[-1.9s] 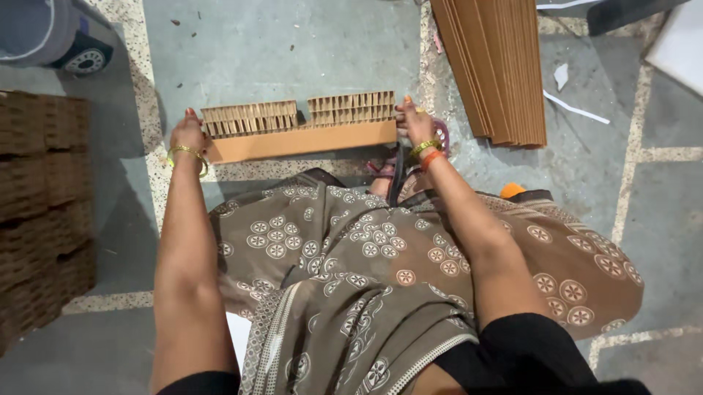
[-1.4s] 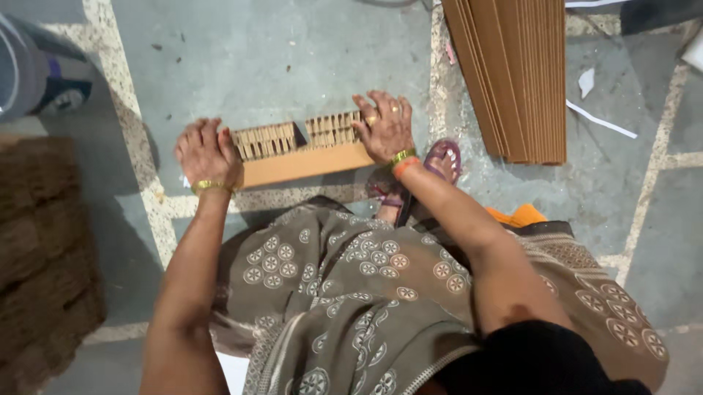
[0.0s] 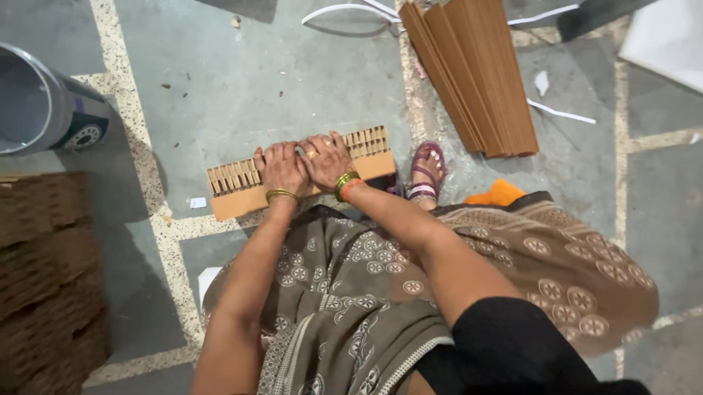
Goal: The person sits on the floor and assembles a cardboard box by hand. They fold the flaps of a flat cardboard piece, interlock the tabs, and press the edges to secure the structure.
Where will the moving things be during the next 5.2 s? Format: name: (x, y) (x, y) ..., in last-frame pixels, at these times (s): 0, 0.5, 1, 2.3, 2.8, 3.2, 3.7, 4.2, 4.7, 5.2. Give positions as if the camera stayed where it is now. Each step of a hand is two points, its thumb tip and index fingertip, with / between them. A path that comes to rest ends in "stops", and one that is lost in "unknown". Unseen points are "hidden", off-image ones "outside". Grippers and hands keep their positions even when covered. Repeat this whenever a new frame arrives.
honeycomb cardboard assembly with brown edge strip: (302, 173) (305, 172) (305, 170) (303, 168) (309, 164) (311, 164) (324, 164) (314, 166) (311, 168) (307, 165)
left hand: (299, 157)/(294, 144) (237, 167)/(234, 155) (236, 164)/(232, 161) (272, 153)/(270, 150) (263, 137)/(260, 135) (265, 149)/(261, 146) (303, 156)/(298, 149) (294, 157)/(290, 150) (283, 149)/(279, 140) (287, 157)/(283, 146)
right hand: (303, 159)/(300, 142) (357, 136)/(357, 118) (354, 133)/(356, 118) (340, 138)/(340, 120) (350, 137)/(352, 119) (337, 136)/(339, 113) (310, 156)/(305, 139) (308, 153)/(305, 129) (352, 135)/(354, 117) (346, 134)/(348, 115)

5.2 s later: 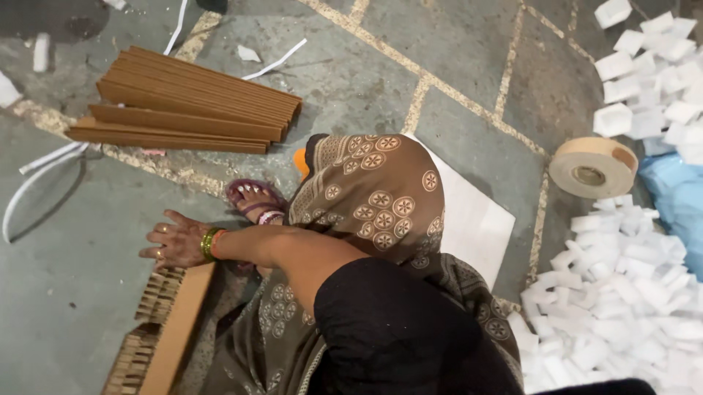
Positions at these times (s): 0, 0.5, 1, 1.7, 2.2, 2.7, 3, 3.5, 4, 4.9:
left hand: (134, 347)/(121, 343) (144, 331)/(133, 330) (147, 332)/(127, 329) outside outside (148, 317)/(137, 316) (146, 316)/(134, 313) outside outside (146, 314)/(125, 311)
right hand: (159, 270)/(142, 256) (146, 333)/(130, 324) (150, 331)/(133, 320) (167, 252)/(155, 239) (157, 266)/(142, 257) (138, 318)/(120, 311) (141, 316)/(122, 307) (146, 258)/(134, 241) (152, 260)/(140, 245) (141, 312)/(124, 305)

